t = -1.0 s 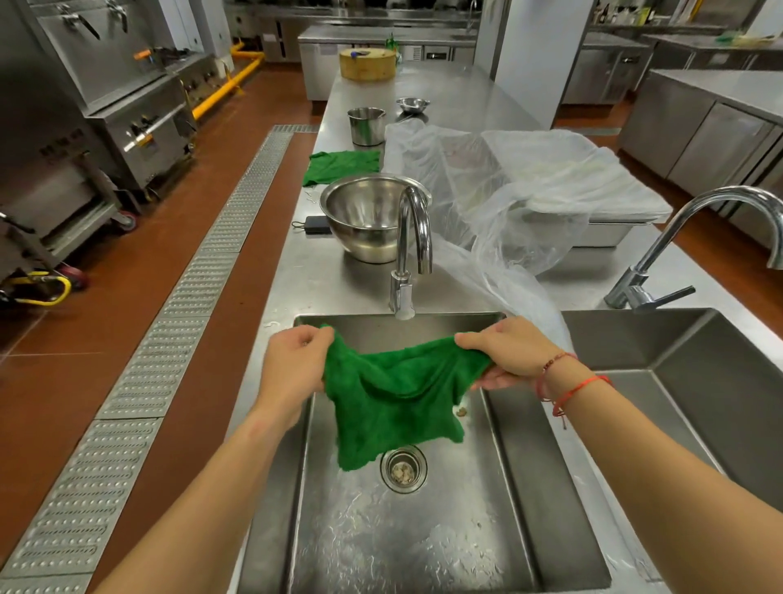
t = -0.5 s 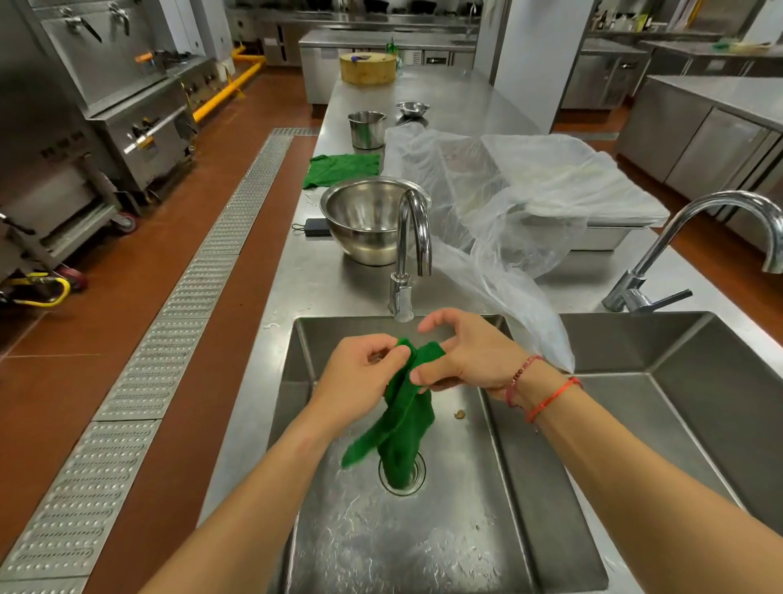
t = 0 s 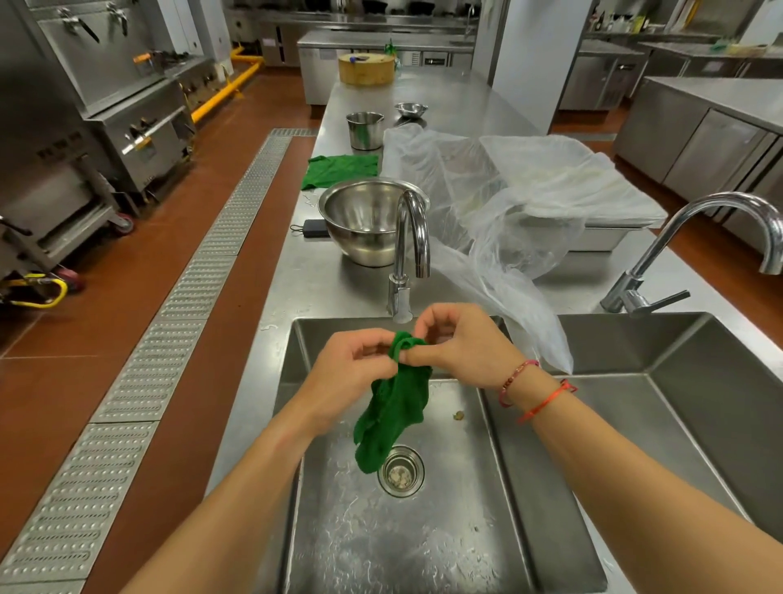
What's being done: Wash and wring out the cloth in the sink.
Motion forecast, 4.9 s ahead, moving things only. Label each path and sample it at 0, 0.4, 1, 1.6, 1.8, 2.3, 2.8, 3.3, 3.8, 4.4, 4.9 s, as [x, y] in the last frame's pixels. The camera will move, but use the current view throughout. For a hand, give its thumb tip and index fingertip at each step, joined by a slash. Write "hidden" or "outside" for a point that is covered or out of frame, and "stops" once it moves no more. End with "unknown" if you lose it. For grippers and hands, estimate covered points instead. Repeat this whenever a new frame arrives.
green cloth: [394, 402] [389, 412] [370, 370] [401, 352] [427, 374] [425, 395] [389, 351] [393, 356] [396, 337] [356, 356] [351, 349]
left hand: [399, 362]/[417, 350] [389, 344]/[399, 342] [328, 320]/[335, 311] [348, 282]/[358, 280] [401, 379]/[407, 371] [406, 339]/[431, 316] [347, 351]/[363, 312] [343, 311]/[344, 298] [346, 312]/[338, 274] [340, 312]/[342, 276] [311, 307]/[314, 282]
right hand: [400, 358]/[414, 348] [407, 402]/[424, 390] [432, 341]/[428, 331] [461, 290]/[465, 273] [454, 283]/[460, 272] [445, 295]/[435, 312] [440, 320]/[431, 305] [445, 342]/[440, 296] [455, 324]/[455, 285] [401, 370]/[390, 349] [403, 348]/[392, 318]

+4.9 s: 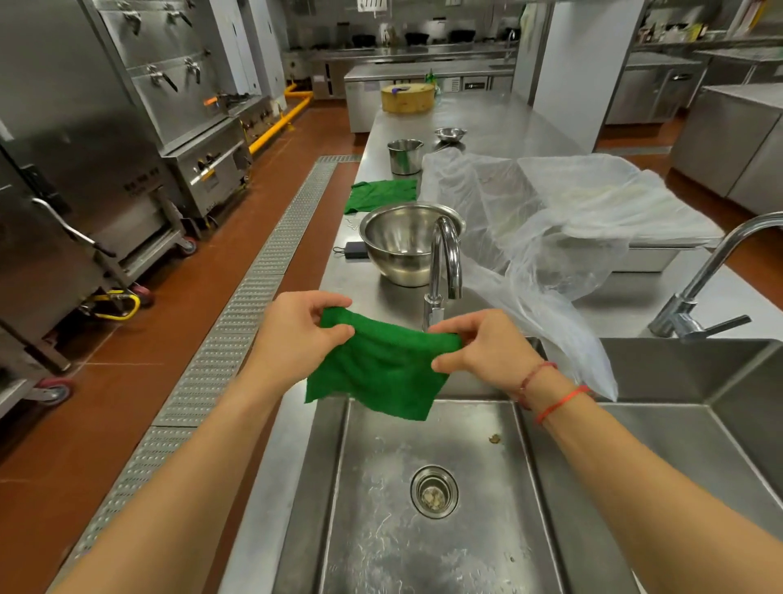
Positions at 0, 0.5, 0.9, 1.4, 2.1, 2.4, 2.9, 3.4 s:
green cloth: [384, 365] [436, 383] [435, 392] [414, 379] [369, 331] [381, 311] stops
left hand: [348, 325]/[352, 303] [392, 366]/[398, 361] [394, 358]/[385, 337] [373, 359]/[378, 366] [336, 335]/[341, 315] [353, 314]/[357, 297] [376, 332]/[375, 307] [368, 325]/[362, 313]
right hand: [433, 366]/[423, 337] [453, 356]/[448, 350] [468, 398]/[464, 344] [441, 348]/[434, 356] [396, 332]/[395, 323] [406, 309]/[410, 302] [399, 346]/[397, 309] [382, 338]/[393, 301]

